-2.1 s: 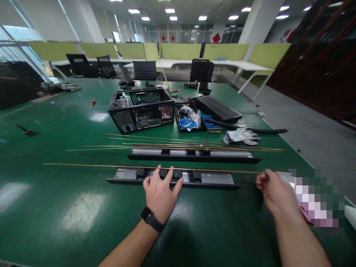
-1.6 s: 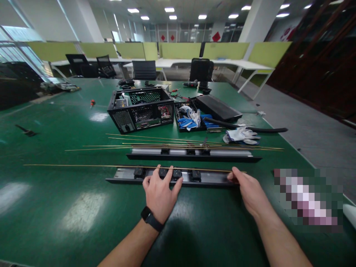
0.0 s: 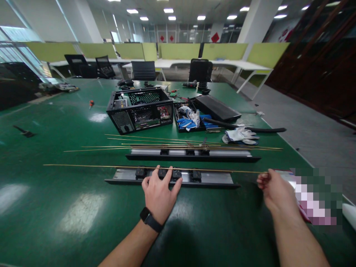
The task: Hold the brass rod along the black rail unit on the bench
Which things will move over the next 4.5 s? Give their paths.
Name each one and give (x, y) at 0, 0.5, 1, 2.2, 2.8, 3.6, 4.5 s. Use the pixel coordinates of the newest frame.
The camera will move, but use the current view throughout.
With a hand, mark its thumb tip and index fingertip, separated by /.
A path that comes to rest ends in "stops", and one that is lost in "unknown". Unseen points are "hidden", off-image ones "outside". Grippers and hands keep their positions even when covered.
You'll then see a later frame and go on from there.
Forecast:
thin brass rod: (164, 168) (154, 166) (137, 167) (165, 168) (164, 168) (163, 168) (137, 168)
right hand: (265, 169)/(264, 174) (253, 167)/(252, 175) (233, 166)/(229, 177) (268, 170)/(265, 173) unknown

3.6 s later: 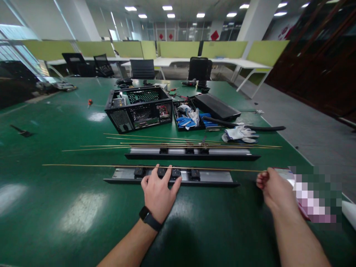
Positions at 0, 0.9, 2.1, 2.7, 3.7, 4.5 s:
thin brass rod: (162, 167) (136, 168) (134, 167) (159, 168) (163, 167) (133, 168)
right hand: (264, 167)/(264, 174) (234, 165)/(231, 174) (234, 165)/(231, 174) (265, 168)/(264, 172) (268, 166)/(269, 174) (232, 164)/(230, 175)

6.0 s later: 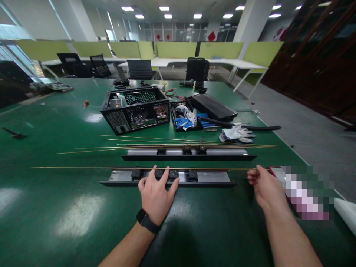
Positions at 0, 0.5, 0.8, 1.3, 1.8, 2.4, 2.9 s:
thin brass rod: (151, 168) (159, 167) (159, 167) (158, 168) (152, 168) (145, 168) (126, 168)
right hand: (255, 165)/(252, 170) (262, 166)/(262, 171) stops

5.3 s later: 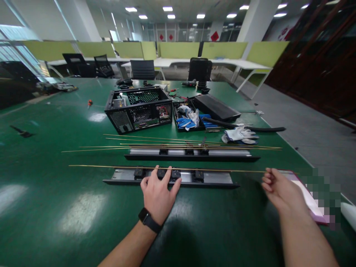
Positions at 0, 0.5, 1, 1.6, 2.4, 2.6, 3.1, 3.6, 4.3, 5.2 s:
thin brass rod: (186, 169) (200, 169) (171, 168) (164, 167) stops
black socket module: (140, 174) (140, 174) (128, 174) (124, 173) stops
black socket module: (199, 176) (200, 175) (186, 175) (186, 175) (186, 175) (186, 175) (186, 175) (186, 175) (186, 175) (193, 175)
left hand: (177, 177)/(171, 167) (177, 178)/(171, 167) (176, 178)/(171, 167) (177, 178)/(171, 167) (177, 177)/(170, 167) (176, 178)/(170, 167) (170, 177)/(163, 167) (173, 192)/(165, 176) (198, 200)/(194, 178) (205, 199)/(201, 176)
right hand: (268, 169)/(269, 170) (280, 173)/(288, 173) (255, 166)/(254, 169) (247, 166)/(246, 171) stops

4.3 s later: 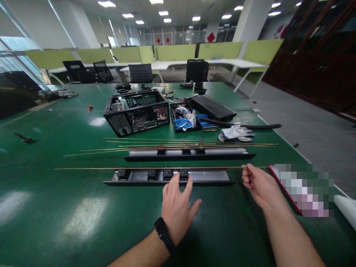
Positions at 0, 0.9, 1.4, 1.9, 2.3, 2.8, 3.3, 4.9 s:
thin brass rod: (165, 168) (165, 168) (175, 168) (181, 169) stops
black socket module: (123, 174) (123, 174) (136, 174) (140, 172) (136, 172) stops
right hand: (245, 164)/(243, 167) (245, 162)/(244, 167) (256, 160)/(255, 165) (262, 162)/(262, 167) (262, 164)/(261, 167) (261, 165)/(260, 167) (261, 165)/(260, 167) (258, 161)/(259, 167)

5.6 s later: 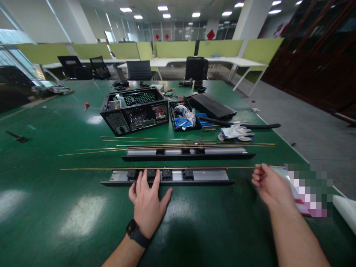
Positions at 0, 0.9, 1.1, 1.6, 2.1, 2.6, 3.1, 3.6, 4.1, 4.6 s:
thin brass rod: (174, 168) (174, 167) (174, 167) (175, 168) (170, 168) (165, 168) (172, 168) (172, 168) (188, 168) (165, 168)
black socket module: (133, 174) (133, 174) (133, 174) (133, 174) (133, 174) (125, 175) (128, 174) stops
black socket module: (188, 174) (188, 174) (188, 174) (188, 174) (188, 174) (178, 174) stops
left hand: (166, 186)/(159, 171) (169, 183)/(161, 168) (170, 182)/(160, 165) (168, 177)/(162, 165) stops

